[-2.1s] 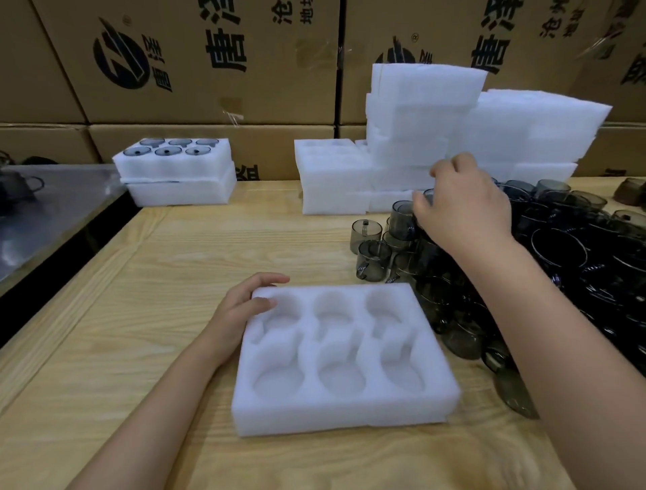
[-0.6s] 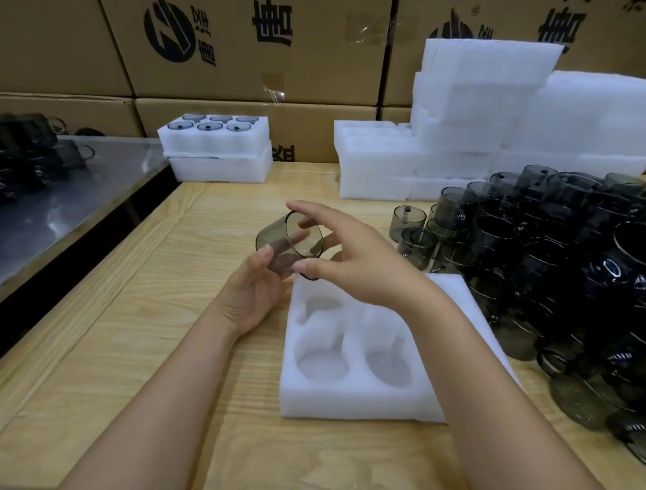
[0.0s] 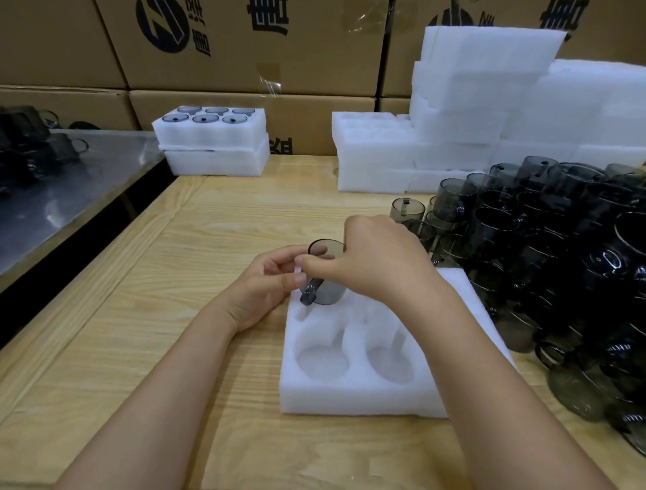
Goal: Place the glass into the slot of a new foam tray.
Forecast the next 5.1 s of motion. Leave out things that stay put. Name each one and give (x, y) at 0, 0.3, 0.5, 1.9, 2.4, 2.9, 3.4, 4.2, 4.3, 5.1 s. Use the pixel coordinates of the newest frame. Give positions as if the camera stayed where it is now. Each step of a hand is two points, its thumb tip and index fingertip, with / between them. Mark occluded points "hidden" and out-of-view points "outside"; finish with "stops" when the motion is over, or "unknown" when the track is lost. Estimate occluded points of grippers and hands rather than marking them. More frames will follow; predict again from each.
white foam tray: (389, 341) (389, 341) (389, 341) (369, 327) stops
smoky glass cup: (417, 239) (417, 239) (417, 239) (406, 238) (379, 245) (364, 270) (365, 275) hidden hidden (361, 289)
left hand: (314, 284)/(327, 250) (302, 248)/(328, 251) (304, 227)/(323, 211) (288, 281)/(309, 249) (335, 201)/(344, 188) (343, 245)/(380, 221) (355, 255)/(387, 253) (401, 258)/(401, 235) (403, 258)/(398, 229) (396, 288)/(381, 256)
right hand: (296, 255)/(350, 255) (293, 271)/(343, 261) (283, 262)/(317, 231) (423, 240)/(414, 241) (386, 232)/(383, 242) (354, 259)/(354, 269) (361, 271)/(362, 278) (351, 277)/(343, 234) (353, 274)/(343, 231) (475, 224)/(483, 221)

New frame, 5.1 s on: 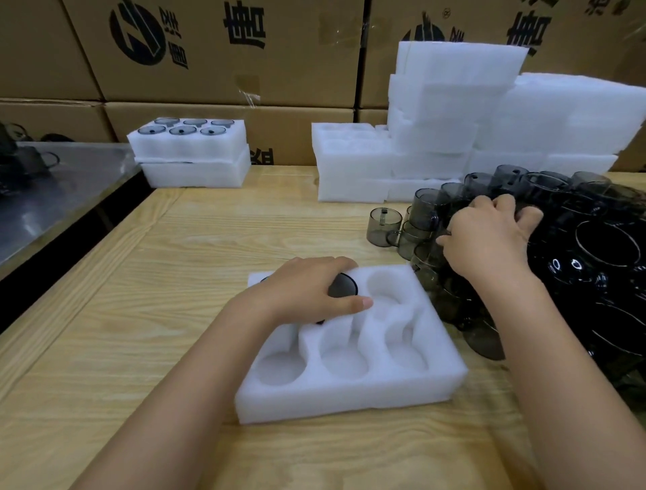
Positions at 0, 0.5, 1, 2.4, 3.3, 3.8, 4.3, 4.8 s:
white foam tray: (345, 338) (338, 347) (338, 347) (338, 347) (332, 336) (320, 318) (322, 326) (322, 326)
smoky glass cup: hidden (382, 256) (385, 262) hidden (389, 296) stops
smoky glass cup: hidden hidden hidden hidden (455, 292) (434, 266) (388, 283) (417, 333)
left hand: (371, 300)/(358, 268) (395, 285)/(381, 215) (369, 268)/(373, 226) (414, 295)/(393, 251) (371, 287)/(365, 258) (362, 268)/(364, 236) (395, 287)/(377, 242) (385, 291)/(394, 269)
right hand: (448, 233)/(456, 231) (367, 236)/(390, 254) (365, 245)/(363, 219) (343, 323)/(346, 252) (441, 296)/(450, 292) (433, 267)/(431, 268) (396, 256)/(408, 222) (390, 315)/(384, 276)

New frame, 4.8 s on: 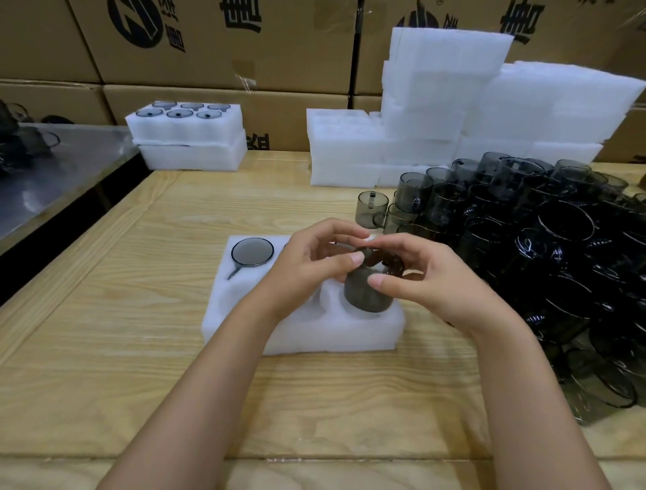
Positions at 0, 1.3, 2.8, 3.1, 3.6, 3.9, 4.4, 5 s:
smoky glass cup: (370, 282) hidden (342, 289) stops
smoky glass cup: hidden hidden (388, 223) (308, 249) (299, 258) (305, 270) (296, 283) hidden
left hand: (359, 260)/(369, 240) (404, 302)/(376, 242) (298, 240)/(298, 204) (330, 281)/(320, 211) (335, 279)/(314, 204) (307, 276)/(327, 234) (300, 254)/(315, 234) (348, 286)/(362, 248)
right hand: (363, 281)/(360, 247) (353, 278)/(344, 240) (388, 226)/(388, 226) (317, 267)/(334, 266) (304, 265)/(310, 233) (301, 282)/(315, 237) (288, 305)/(299, 260) (280, 339)/(284, 254)

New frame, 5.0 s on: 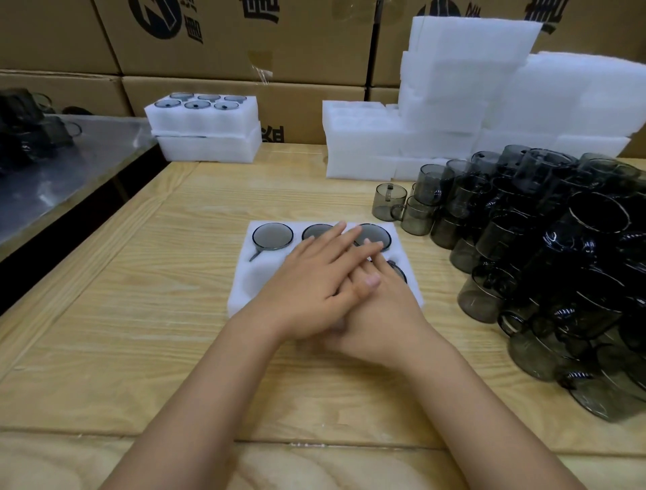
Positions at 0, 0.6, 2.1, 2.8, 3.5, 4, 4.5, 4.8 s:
white foam tray: (323, 277) (323, 277) (323, 277) (323, 277) (323, 277) (323, 277) (323, 272) (322, 264)
smoky glass cup: hidden hidden (305, 234) (279, 266) hidden hidden (149, 155) (149, 155)
left hand: (373, 275)/(385, 238) (359, 262)/(341, 236) (332, 268)/(305, 212) (291, 307)/(282, 249) (278, 225)/(293, 198) (294, 256)/(305, 232) (360, 293)/(342, 267) (362, 306)/(352, 260)
right hand: (303, 327)/(306, 242) (334, 306)/(316, 254) (326, 261)/(323, 211) (301, 270)/(290, 239) (240, 266)/(231, 236) (251, 289)/(236, 237) (360, 258)/(362, 223) (368, 244)/(370, 221)

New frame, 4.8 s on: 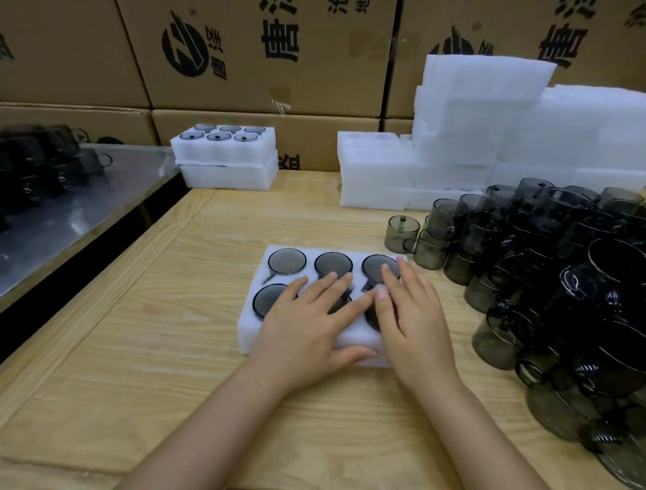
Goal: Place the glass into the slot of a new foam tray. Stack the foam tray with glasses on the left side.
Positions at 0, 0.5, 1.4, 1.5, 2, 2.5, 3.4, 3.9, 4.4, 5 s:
white foam tray: (331, 302) (254, 221) (207, 191) stops
white foam tray: (376, 154) (376, 154) (376, 154) (376, 154) (376, 154) (367, 143) (311, 270) (328, 293) (373, 317) (378, 328)
left hand: (371, 347)/(363, 297) (279, 245)/(282, 208) (201, 208)/(225, 190) (199, 206)/(226, 189) (249, 206)/(255, 172) (355, 178)/(358, 161) (267, 223)/(271, 216) (261, 259)/(267, 243) (310, 285)/(307, 251) (305, 278)/(311, 255)
right hand: (378, 285)/(381, 259) (381, 289)/(395, 260) (369, 296)/(385, 262) (368, 298)/(384, 264) (362, 307)/(377, 293) (368, 308)/(380, 301) (363, 296)/(361, 276) (403, 286)/(396, 303) (445, 268)/(447, 298) (579, 279)/(604, 273)

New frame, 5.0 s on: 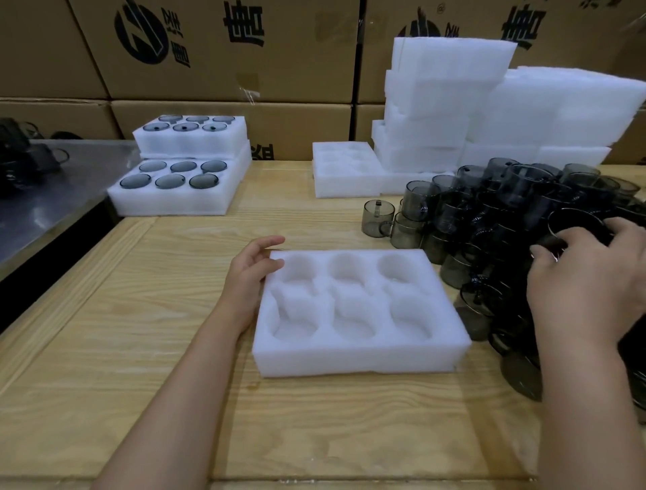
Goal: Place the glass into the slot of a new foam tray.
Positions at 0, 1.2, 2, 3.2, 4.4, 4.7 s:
white foam tray: (355, 308) (349, 313) (349, 313) (338, 296) (340, 297) (338, 301)
smoky glass cup: (577, 234) (295, 248) hidden (280, 264) stops
smoky glass cup: (420, 200) (420, 200) (420, 200) (415, 197) (353, 216) (330, 243)
left hand: (281, 266)/(287, 243) (289, 274)/(292, 241) (321, 248)/(337, 227) (266, 262)/(273, 234) (271, 261)/(276, 234) (319, 257)/(319, 212)
right hand: (544, 248)/(566, 242) (284, 235)/(300, 244) (291, 271)/(291, 247) (422, 205)/(407, 207) (361, 193)/(364, 209) (328, 223)/(335, 231)

